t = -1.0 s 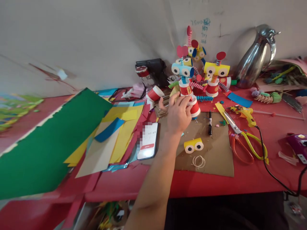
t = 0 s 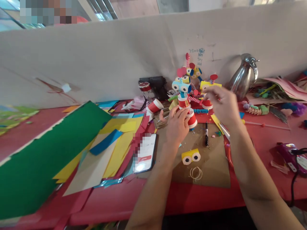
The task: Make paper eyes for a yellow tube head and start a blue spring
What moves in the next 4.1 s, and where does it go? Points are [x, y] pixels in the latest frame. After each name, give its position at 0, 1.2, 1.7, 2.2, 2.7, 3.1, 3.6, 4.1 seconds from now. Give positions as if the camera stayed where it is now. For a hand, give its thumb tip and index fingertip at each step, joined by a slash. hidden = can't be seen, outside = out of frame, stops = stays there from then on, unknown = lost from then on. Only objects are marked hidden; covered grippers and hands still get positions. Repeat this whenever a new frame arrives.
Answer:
right hand: [208, 96]/[199, 94] [196, 111]/[187, 114] [196, 112]/[189, 114] [196, 112]/[189, 115] [200, 112]/[187, 111] [201, 111]/[191, 112] [203, 106]/[195, 109] [214, 119]/[208, 119]

